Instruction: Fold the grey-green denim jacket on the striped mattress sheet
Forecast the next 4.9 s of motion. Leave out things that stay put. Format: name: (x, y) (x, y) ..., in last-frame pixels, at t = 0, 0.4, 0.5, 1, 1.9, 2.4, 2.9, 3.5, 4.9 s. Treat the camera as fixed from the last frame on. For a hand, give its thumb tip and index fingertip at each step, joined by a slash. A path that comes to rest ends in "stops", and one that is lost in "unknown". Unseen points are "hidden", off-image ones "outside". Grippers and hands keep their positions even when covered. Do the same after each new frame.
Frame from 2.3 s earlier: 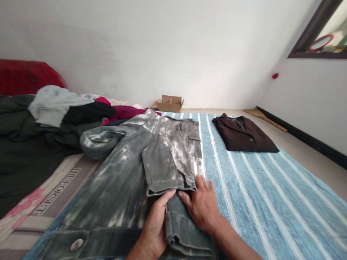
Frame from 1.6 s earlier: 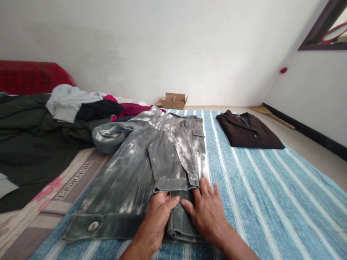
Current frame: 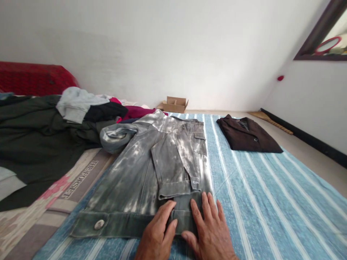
grey-green denim jacket: (158, 166) (156, 167) (156, 166) (157, 160) (161, 150) (161, 154) (159, 154) (158, 156) (165, 160)
right hand: (181, 233)/(190, 202) (175, 241)/(185, 205) (175, 239)/(184, 205) (196, 192)/(193, 186) (189, 187)/(189, 179) (199, 142)/(194, 138) (199, 144)/(195, 139) stops

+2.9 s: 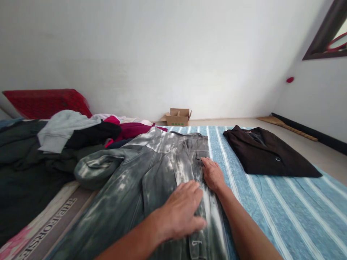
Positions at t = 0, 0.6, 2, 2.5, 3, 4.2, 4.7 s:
grey-green denim jacket: (155, 186) (152, 190) (164, 190) (160, 195) (161, 196) (162, 195) (158, 197)
left hand: (204, 219)/(204, 195) (184, 208)/(193, 207) (171, 157)/(172, 156) (192, 163)/(186, 155) (191, 166)/(186, 157) (184, 173)/(176, 163) (179, 186)/(170, 171)
right hand: (205, 167)/(200, 159) (205, 168)/(200, 161) (204, 167)/(200, 161) (200, 169)/(201, 162) (201, 172)/(200, 167) (198, 175)/(199, 167) (198, 177)/(200, 167)

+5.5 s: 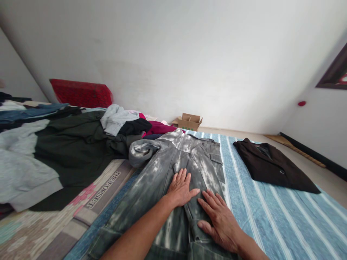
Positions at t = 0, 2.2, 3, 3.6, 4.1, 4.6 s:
grey-green denim jacket: (176, 184) (195, 198) (199, 204) (194, 196) (194, 192) (197, 186)
left hand: (198, 189)/(189, 174) (183, 229)/(185, 227) (187, 226)/(189, 228) (179, 197)/(180, 188) (184, 202)/(184, 186) (182, 176)/(182, 175)
right hand: (200, 226)/(197, 200) (208, 159)/(208, 160) unknown

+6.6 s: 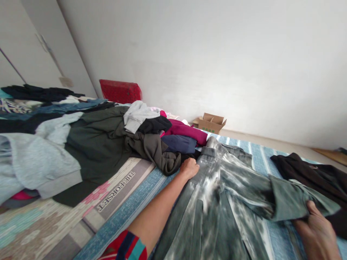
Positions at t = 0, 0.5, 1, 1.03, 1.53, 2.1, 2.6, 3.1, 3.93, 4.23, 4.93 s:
grey-green denim jacket: (217, 199) (216, 196) (216, 197) (216, 197) (215, 197) (216, 197) (217, 195) (218, 191) (216, 192) stops
left hand: (197, 166)/(196, 168) (202, 154)/(207, 150) (206, 154)/(204, 153) (206, 154)/(204, 153) (201, 157)/(201, 156) (210, 169)/(212, 159) (220, 154)/(219, 152) unknown
right hand: (303, 201)/(304, 197) (302, 201)/(301, 196) (305, 203)/(302, 196) (306, 204)/(303, 197) (305, 201)/(303, 197) (308, 200)/(304, 194) (308, 195)/(301, 191) (297, 190)/(293, 188) (301, 193)/(304, 192) stops

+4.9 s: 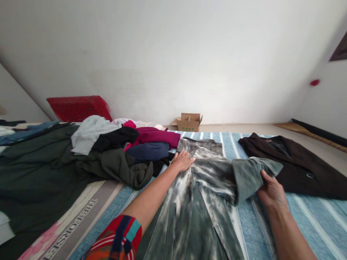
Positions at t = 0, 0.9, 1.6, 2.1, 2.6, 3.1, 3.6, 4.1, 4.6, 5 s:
grey-green denim jacket: (195, 195) (197, 197) (198, 205) (200, 201) (201, 199) (201, 199) (201, 198) (206, 197) stops
right hand: (259, 170)/(263, 167) (259, 170)/(262, 167) (265, 170)/(271, 170) (273, 174)/(278, 167) (279, 167)/(286, 167) (271, 170)/(270, 164) (257, 174)/(251, 173) (339, 244)/(325, 238) unknown

